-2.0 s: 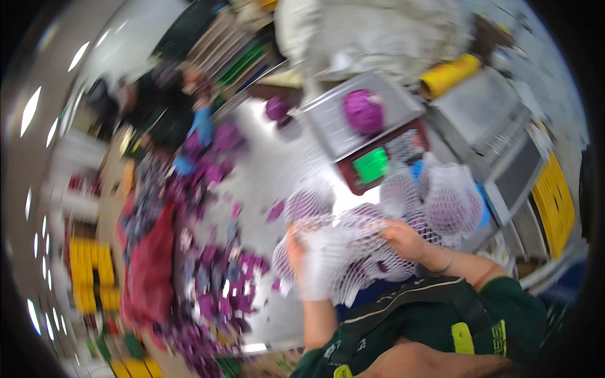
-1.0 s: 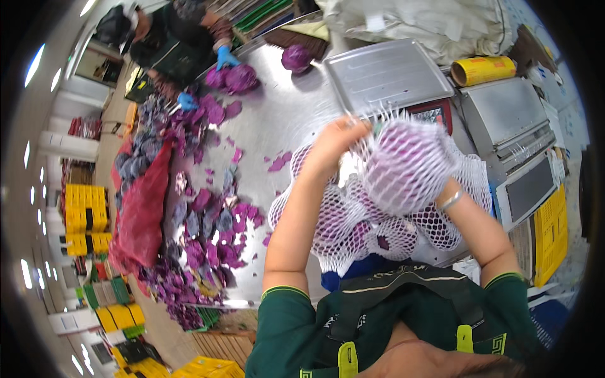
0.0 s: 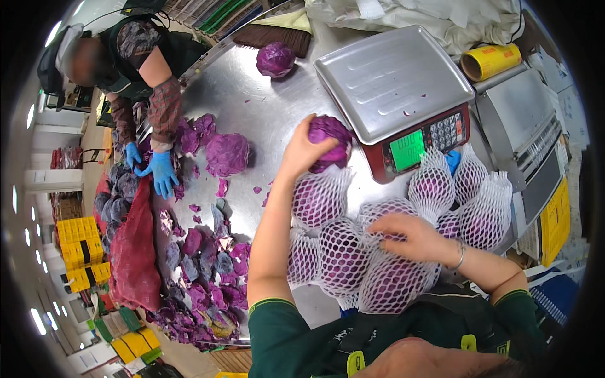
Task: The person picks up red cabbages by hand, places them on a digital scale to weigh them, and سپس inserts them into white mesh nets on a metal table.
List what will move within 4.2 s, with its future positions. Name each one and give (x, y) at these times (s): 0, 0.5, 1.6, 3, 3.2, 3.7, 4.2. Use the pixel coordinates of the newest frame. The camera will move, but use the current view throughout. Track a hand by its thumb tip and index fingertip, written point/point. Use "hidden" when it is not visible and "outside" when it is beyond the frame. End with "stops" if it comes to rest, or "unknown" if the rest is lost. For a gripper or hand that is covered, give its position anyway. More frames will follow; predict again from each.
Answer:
red cabbage: (327, 142) (379, 125) (414, 84) (414, 84) (414, 84) (424, 98) (435, 238)
white foam mesh net: hidden hidden (316, 162) (397, 216) (446, 217) (430, 111) (434, 240)
left hand: (330, 141)/(311, 117) (329, 102)/(336, 89) (344, 165)/(326, 138) (370, 227)/(380, 204) (405, 226)/(404, 206) (383, 101)/(395, 123) (266, 158)/(223, 135)
right hand: (383, 245)/(371, 229) (430, 107)/(381, 109) (420, 209)/(405, 189) (438, 190)/(412, 169) (456, 166)/(439, 153) (449, 82)/(431, 78) (454, 202)/(445, 194)

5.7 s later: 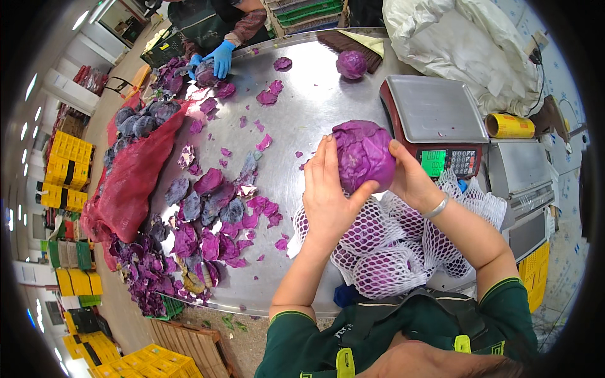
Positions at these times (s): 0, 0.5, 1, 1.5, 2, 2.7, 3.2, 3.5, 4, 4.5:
red cabbage: (362, 156) (386, 176) (393, 171) (383, 182) (391, 181) (429, 116) stops
white foam mesh net: hidden hidden hidden hidden hidden hidden (450, 85) (437, 168) (415, 296) (414, 215)
left hand: (373, 184)/(332, 140) (367, 188)/(354, 169) (283, 180)/(269, 176) (373, 184)/(371, 180) (302, 189)/(277, 176) (418, 120)/(402, 101) (417, 154)/(409, 137) (439, 187)/(436, 192) (431, 251)/(449, 241) (406, 229)/(415, 225)
right hand: (392, 140)/(369, 136) (396, 197)/(405, 142) (429, 174)/(405, 152) (408, 195)/(392, 149) (410, 211)/(399, 146) (474, 88)/(474, 84) (465, 121)/(456, 116) (472, 198)/(470, 181) (441, 270)/(430, 263) (461, 184)/(442, 170)

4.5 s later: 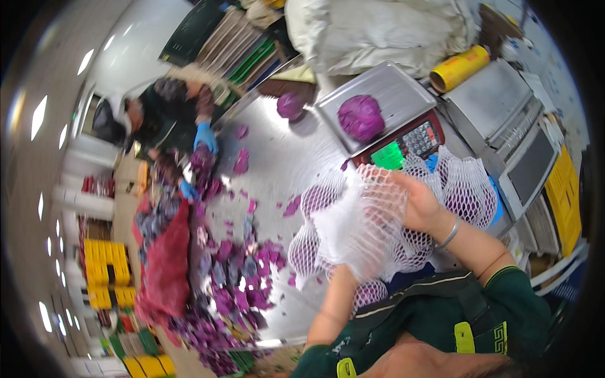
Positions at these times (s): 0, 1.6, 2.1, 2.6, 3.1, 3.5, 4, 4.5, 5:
red cabbage: (361, 117) (510, 248) (510, 228) hidden hidden hidden hidden (506, 223) (506, 223)
white foam mesh net: (359, 225) (509, 246) (510, 227) hidden hidden hidden hidden (506, 223) (506, 223)
small red cabbage: (290, 105) (286, 109) (323, 93) (385, 105) (378, 104) (371, 103) stops
white foam mesh net: hidden hidden hidden hidden (333, 134) (345, 251) (331, 285) (377, 252) (390, 137)
white foam mesh net: hidden hidden hidden hidden (440, 114) (388, 168) (397, 153) (401, 151) (401, 151)
left hand: (362, 238)/(375, 229) (300, 104)/(276, 100) (316, 93)/(314, 81) (379, 98)/(371, 82) (341, 139)/(343, 135) (310, 244)/(305, 233) (303, 233)/(314, 228) (319, 209)/(313, 193) (347, 151)/(352, 151)
right hand: (390, 181)/(367, 177) (540, 243)/(538, 233) (540, 217)/(541, 210) (452, 31)/(449, 30) (392, 127)/(379, 76) (368, 231)/(349, 222) (387, 148)/(390, 115) (371, 210)/(357, 206) (402, 107)/(396, 102)

